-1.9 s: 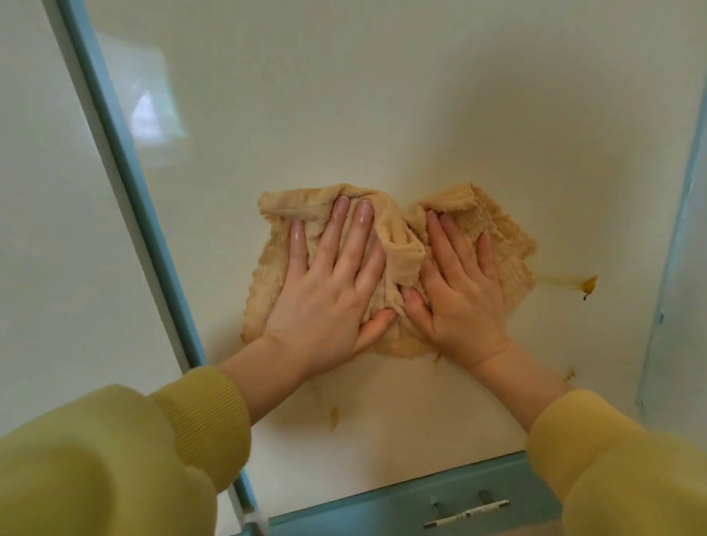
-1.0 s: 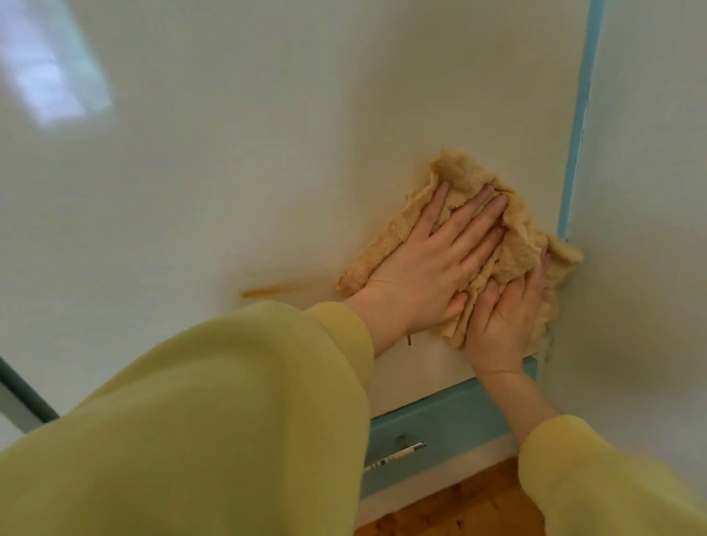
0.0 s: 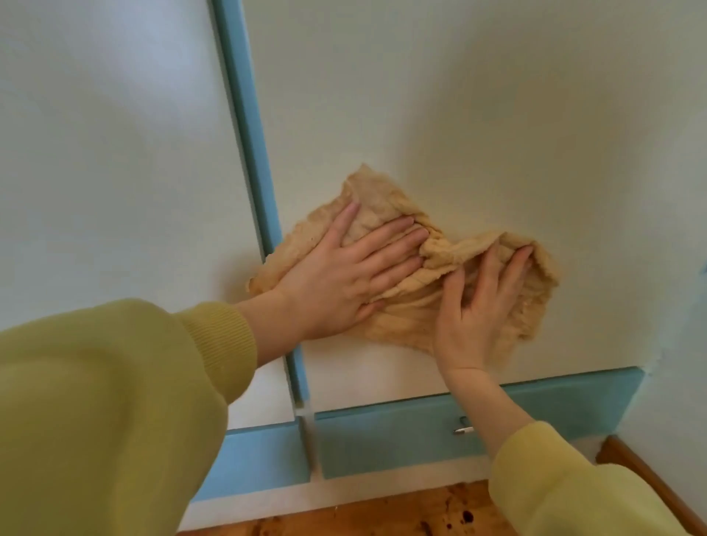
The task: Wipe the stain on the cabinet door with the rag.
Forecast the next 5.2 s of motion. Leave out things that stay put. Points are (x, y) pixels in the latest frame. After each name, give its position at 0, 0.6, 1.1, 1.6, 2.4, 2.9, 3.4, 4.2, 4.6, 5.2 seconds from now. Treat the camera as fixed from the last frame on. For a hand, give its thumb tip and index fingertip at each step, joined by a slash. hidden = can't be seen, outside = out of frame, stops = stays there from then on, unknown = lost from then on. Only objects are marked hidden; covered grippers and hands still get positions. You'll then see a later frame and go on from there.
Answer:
beige ribbed rag: (420, 271) (389, 312) (470, 349) (591, 344) (475, 365) (369, 377) (354, 409) (291, 381) (231, 322) (283, 408)
left hand: (386, 292)/(420, 242) (374, 342)/(363, 290) (456, 376)/(461, 327) (574, 373)/(611, 344) (468, 389)/(512, 364) (352, 406)/(385, 364) (352, 456)/(361, 397) (230, 389)/(251, 340) (184, 320)/(197, 268) (244, 425)/(254, 366)
right hand: (457, 264)/(495, 232) (398, 298)/(398, 264) (486, 334)/(469, 317) (605, 349)/(627, 322) (513, 370)/(517, 356) (410, 381)/(428, 370) (382, 395)/(391, 376) (319, 354)/(338, 332) (260, 296)/(279, 271) (316, 375)/(324, 361)

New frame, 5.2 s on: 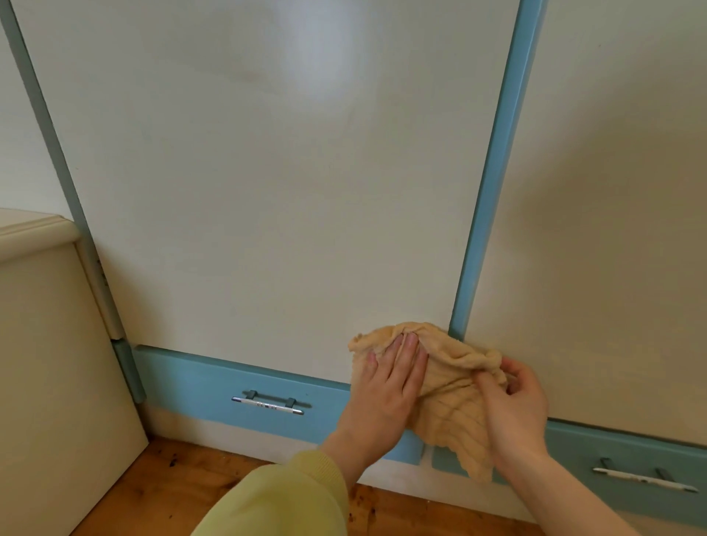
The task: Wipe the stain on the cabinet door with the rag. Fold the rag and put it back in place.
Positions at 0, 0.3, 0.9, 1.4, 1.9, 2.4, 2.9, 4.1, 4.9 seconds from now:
beige ribbed rag: (439, 385) (467, 415) (526, 385) (562, 432) (560, 333) (577, 286) (637, 228) (549, 231) (509, 244)
left hand: (398, 389)/(420, 340) (438, 429)/(450, 387) (533, 392)/(497, 347) (568, 301)/(546, 305) (600, 194)/(617, 177) (554, 237)/(520, 227) (452, 311)/(446, 298) (425, 176)/(416, 183) (338, 194)/(346, 199)
right hand: (474, 365)/(485, 354) (502, 384)/(514, 373) (559, 348)/(570, 328) (559, 327)/(552, 265) (645, 177)/(561, 214) (608, 57)/(606, 48) outside outside outside

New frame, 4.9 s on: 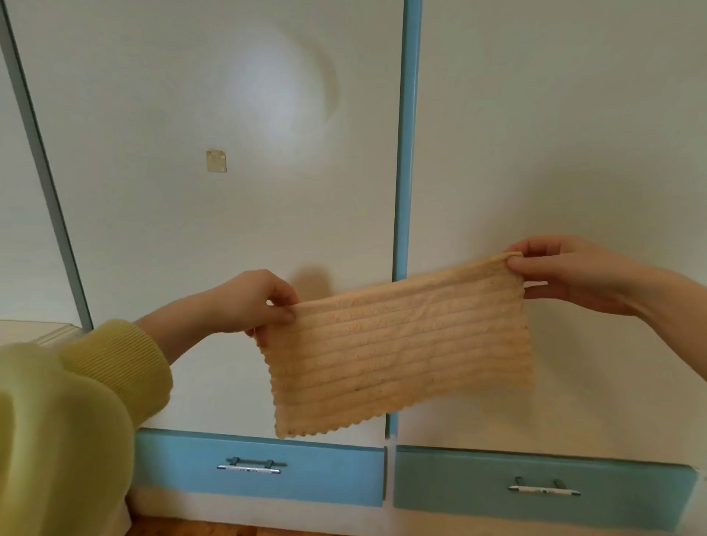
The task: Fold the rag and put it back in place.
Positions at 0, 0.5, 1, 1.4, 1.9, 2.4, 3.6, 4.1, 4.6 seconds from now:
beige ribbed rag: (398, 343) (412, 327) (426, 282) (458, 233) (424, 251) (409, 247) outside outside outside
left hand: (294, 314)/(299, 318) (339, 251)/(359, 260) (396, 228)/(417, 218) (416, 260)/(413, 242) (371, 202)/(382, 193) (345, 196)/(359, 189) outside outside outside
right hand: (504, 264)/(495, 266) (440, 257)/(432, 257) (426, 198)/(414, 198) (472, 158)/(451, 158) (478, 211)/(468, 202) (467, 198)/(459, 196) outside outside outside

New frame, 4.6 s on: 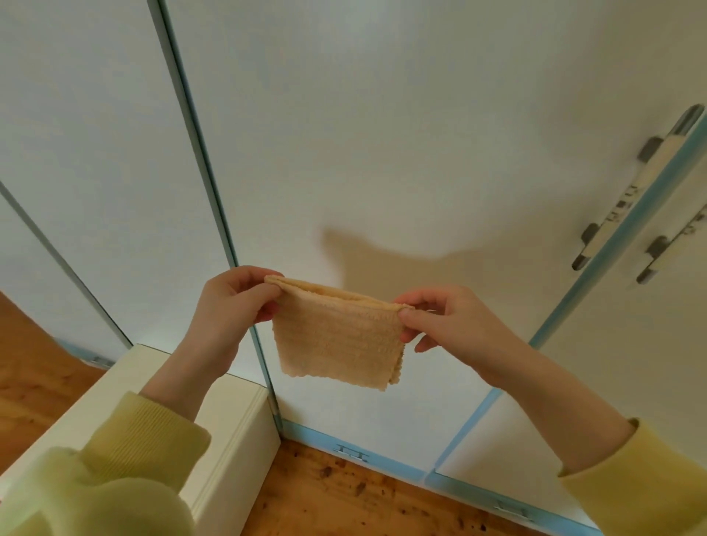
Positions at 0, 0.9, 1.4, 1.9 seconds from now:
beige ribbed rag: (337, 334) (197, 343) (184, 383) (195, 411)
left hand: (275, 284)/(286, 277) (169, 303)/(175, 302) (169, 351)/(167, 352) (165, 418)/(166, 415)
right hand: (398, 312)/(384, 308) (246, 340)/(232, 334) (218, 379)/(214, 374) (205, 438)/(206, 425)

